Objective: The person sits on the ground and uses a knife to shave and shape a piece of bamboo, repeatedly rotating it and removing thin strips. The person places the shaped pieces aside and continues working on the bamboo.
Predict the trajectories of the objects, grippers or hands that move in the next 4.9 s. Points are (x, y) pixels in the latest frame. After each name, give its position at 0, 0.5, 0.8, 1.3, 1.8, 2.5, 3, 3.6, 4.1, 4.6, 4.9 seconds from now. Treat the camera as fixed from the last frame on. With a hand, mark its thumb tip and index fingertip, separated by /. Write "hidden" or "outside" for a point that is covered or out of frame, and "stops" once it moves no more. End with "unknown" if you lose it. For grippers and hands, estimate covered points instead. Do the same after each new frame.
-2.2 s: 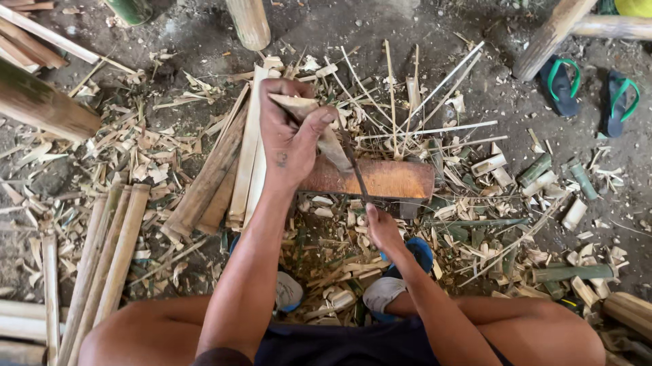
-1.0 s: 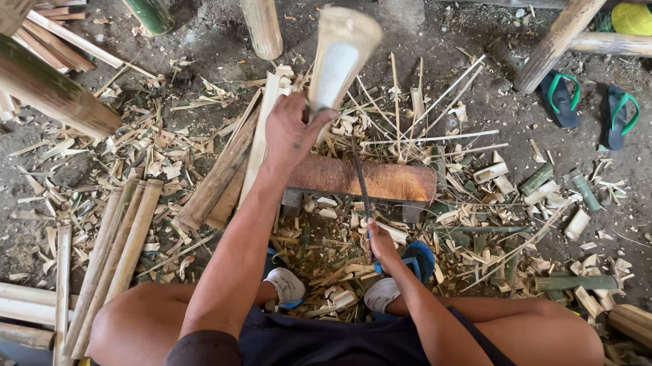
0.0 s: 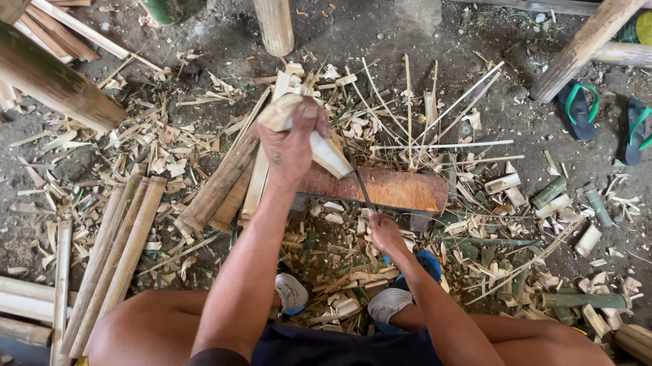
machete with blue handle: (362, 185) (356, 179) (351, 162) (357, 176) (360, 181) (247, 189) (232, 194) (298, 165) (350, 148) (434, 120) (457, 111)
split bamboo slat: (311, 137) (293, 139) (313, 113) (291, 114) (277, 104) (153, 188) (133, 256) stops
split bamboo slat: (259, 173) (259, 173) (259, 173) (259, 173) (259, 173) (259, 173) (259, 173) (232, 136) (229, 112) (393, 140) (417, 171)
left hand: (308, 103)/(317, 104) (275, 102)/(276, 92) (340, 114)/(303, 80) (311, 102)/(274, 93) (308, 108)/(277, 92) (178, 202)/(159, 173) (201, 205)/(197, 194) (268, 187)/(262, 177) (281, 138)/(277, 118) (394, 163)/(385, 119) (409, 191)/(408, 145)
right hand: (368, 207)/(363, 220) (361, 206)/(359, 221) (364, 210)/(357, 223) (366, 206)/(361, 217) (367, 207)/(365, 222) (279, 225)/(283, 238) (261, 226)/(269, 239) (317, 209)/(318, 222) (354, 211)/(356, 216) (423, 224)/(433, 191) (446, 229)/(455, 187)

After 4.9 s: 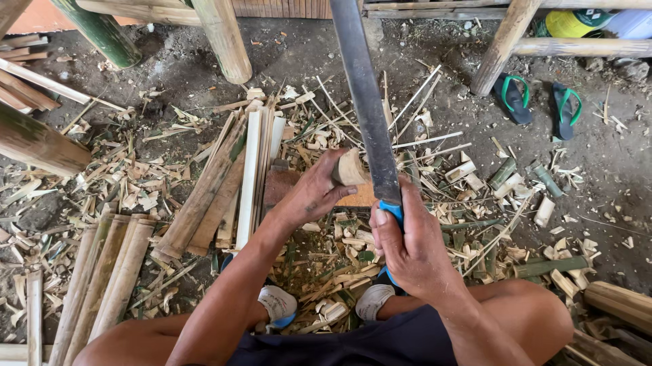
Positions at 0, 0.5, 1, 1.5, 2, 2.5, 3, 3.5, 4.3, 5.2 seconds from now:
machete with blue handle: (369, 112) (365, 104) (345, 107) (344, 99) (302, 142) (312, 148) (315, 167) (290, 103) (322, 181) (329, 176)
split bamboo slat: (351, 168) (356, 168) (351, 166) (338, 165) (329, 160) (351, 154) (295, 136) (299, 122) (257, 126) (246, 128)
left hand: (358, 191)/(350, 151) (357, 184)/(348, 149) (354, 186)/(347, 150) (332, 150)/(299, 98) (280, 89)/(277, 101) (279, 104)/(281, 113) (307, 136)/(309, 115) (321, 112)/(312, 111) (285, 128)/(279, 114) (255, 119)/(240, 102)
right hand: (378, 212)/(381, 176) (382, 211)/(398, 192) (385, 208)/(400, 195) (386, 191)/(397, 179) (362, 193)/(370, 186) (365, 196)/(371, 190) (327, 203)/(336, 193) (329, 200)/(338, 185) (331, 212)/(333, 212) (336, 218)/(342, 214)

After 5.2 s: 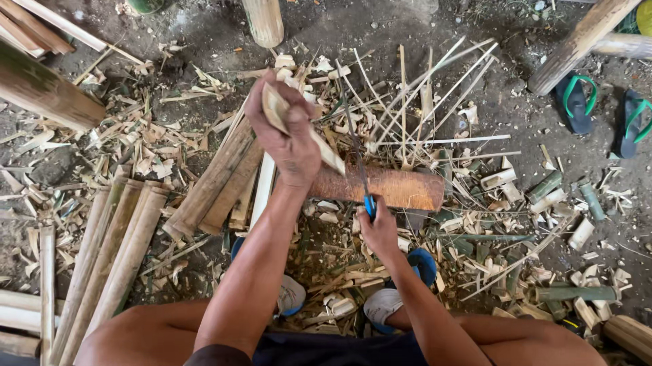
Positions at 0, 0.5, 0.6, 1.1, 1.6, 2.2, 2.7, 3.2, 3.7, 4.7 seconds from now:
machete with blue handle: (360, 163) (360, 143) (352, 151) (356, 173) (361, 190) (356, 184) (340, 130) (361, 175) (362, 185) (362, 179)
split bamboo slat: (301, 130) (343, 157) (332, 152) (323, 157) (315, 154) (313, 145) (328, 138) (325, 138) (333, 146) (316, 133)
left hand: (300, 104)/(284, 80) (351, 145)/(338, 138) (340, 140)/(330, 139) (318, 131)/(306, 130) (294, 126)/(287, 113) (309, 122)/(285, 100) (330, 109)/(302, 110) (329, 112)/(307, 107) (341, 140)/(325, 129) (317, 109)/(323, 92)
right hand: (361, 209)/(368, 205) (380, 242)/(368, 242) (379, 239)/(370, 246) (369, 219)/(367, 233) (363, 210)/(363, 221) (369, 215)/(368, 229) (358, 213)/(351, 222) (372, 212)/(368, 223) (370, 216)/(367, 227) (372, 218)/(367, 230)

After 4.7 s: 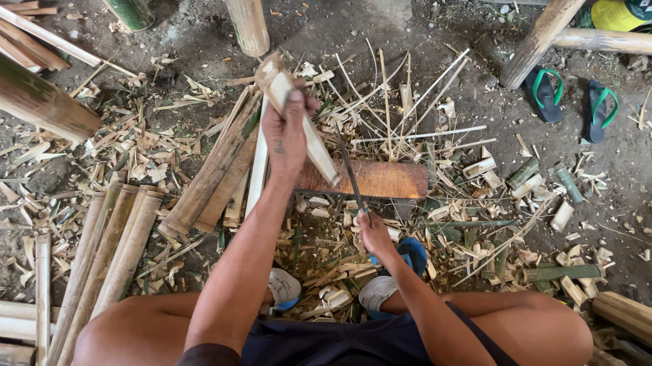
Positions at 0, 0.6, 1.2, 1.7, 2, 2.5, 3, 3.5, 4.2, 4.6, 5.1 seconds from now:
machete with blue handle: (350, 173) (333, 172) (329, 160) (335, 155) (345, 166) (345, 169) (330, 126) (330, 156) (199, 204) (184, 192) (251, 157)
split bamboo slat: (301, 122) (283, 123) (285, 138) (305, 120) (302, 115) (311, 106) (299, 98) (275, 77) (97, 262) (95, 280) (95, 280)
split bamboo slat: (258, 168) (258, 168) (258, 168) (258, 168) (258, 168) (258, 168) (258, 168) (258, 168) (258, 168) (258, 168) (267, 137)
left hand: (301, 100)/(306, 85) (257, 93)/(275, 97) (273, 112)/(279, 115) (322, 115)/(296, 98) (317, 101)/(295, 85) (335, 99)/(312, 70) (315, 95)/(296, 83) (300, 116)/(278, 97) (120, 246)/(95, 229) (174, 216)/(164, 207) (270, 197)/(260, 180)
right hand: (361, 209)/(357, 222) (340, 205)/(341, 205) (347, 217)/(346, 229) (352, 209)/(349, 220) (354, 205)/(354, 218) (357, 205)/(356, 218) (346, 197)/(339, 210) (343, 201)/(341, 216) (230, 231)/(239, 246) (220, 224)/(230, 237) (276, 201)/(283, 213)

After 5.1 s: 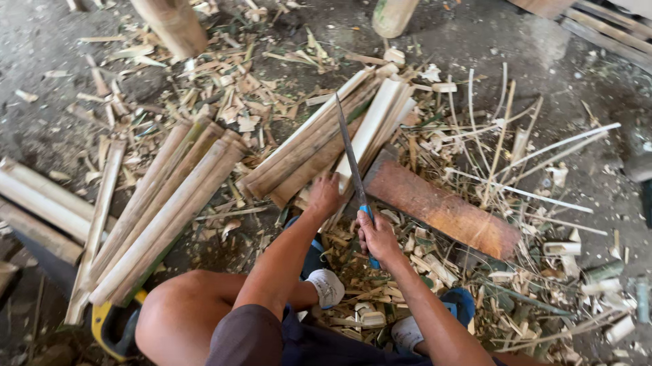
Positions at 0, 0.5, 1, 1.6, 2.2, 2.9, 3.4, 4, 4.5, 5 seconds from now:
machete with blue handle: (351, 158) (450, 157) (600, 195) outside outside outside outside outside outside (486, 184)
split bamboo slat: (365, 137) (386, 103) (515, 145) (555, 247) (581, 244) (579, 232) (546, 226) (552, 222) (628, 224) (521, 195)
left hand: (342, 197)/(338, 176) (387, 169)/(368, 137) (514, 183)/(521, 123) (541, 275)/(583, 223) (553, 269)/(596, 214) (543, 260)/(569, 204) (515, 249)/(529, 184) (496, 238)/(520, 182) (631, 90)/outside (469, 120)/(463, 119)
right hand: (361, 212)/(359, 225) (429, 226)/(419, 232) (533, 281)/(544, 264) outside/(649, 339) (645, 358)/outside outside (620, 327)/outside (644, 335)/outside outside (516, 255)/(529, 256)

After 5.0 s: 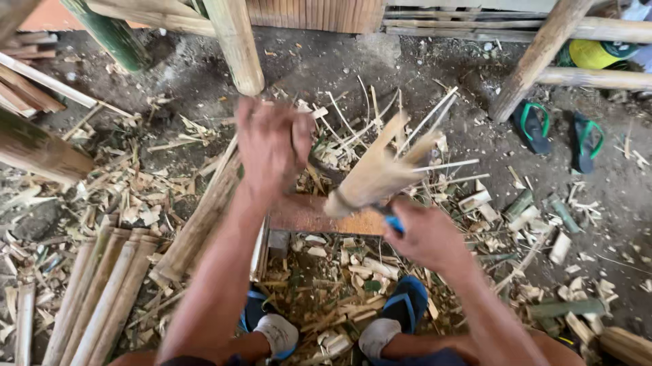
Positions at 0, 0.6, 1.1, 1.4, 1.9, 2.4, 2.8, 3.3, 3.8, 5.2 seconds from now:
machete with blue handle: (336, 181) (365, 265) (334, 210) (347, 217) (322, 172) (334, 211) (334, 211) (334, 199) (364, 208) (313, 192)
split bamboo slat: (367, 178) (363, 176) (316, 140) (348, 144) (281, 147) (310, 145) (315, 139) (316, 129) (282, 157) (284, 185)
left hand: (293, 138)/(294, 138) (376, 212)/(346, 160) (338, 130)/(320, 106) (358, 142)/(344, 116) (298, 142)/(288, 119) (322, 142)/(308, 115) (327, 140)/(314, 108) (324, 128)/(309, 98) (278, 134)/(263, 114) (276, 167)/(269, 156)
right hand: (389, 227)/(399, 223) (323, 224)/(343, 196) (338, 232)/(347, 224) (345, 223)/(352, 216) (337, 220)/(340, 216) (338, 228)/(344, 225) (339, 224)/(348, 223) (339, 226)/(346, 226) (374, 249)/(381, 243) (332, 249)/(328, 260)

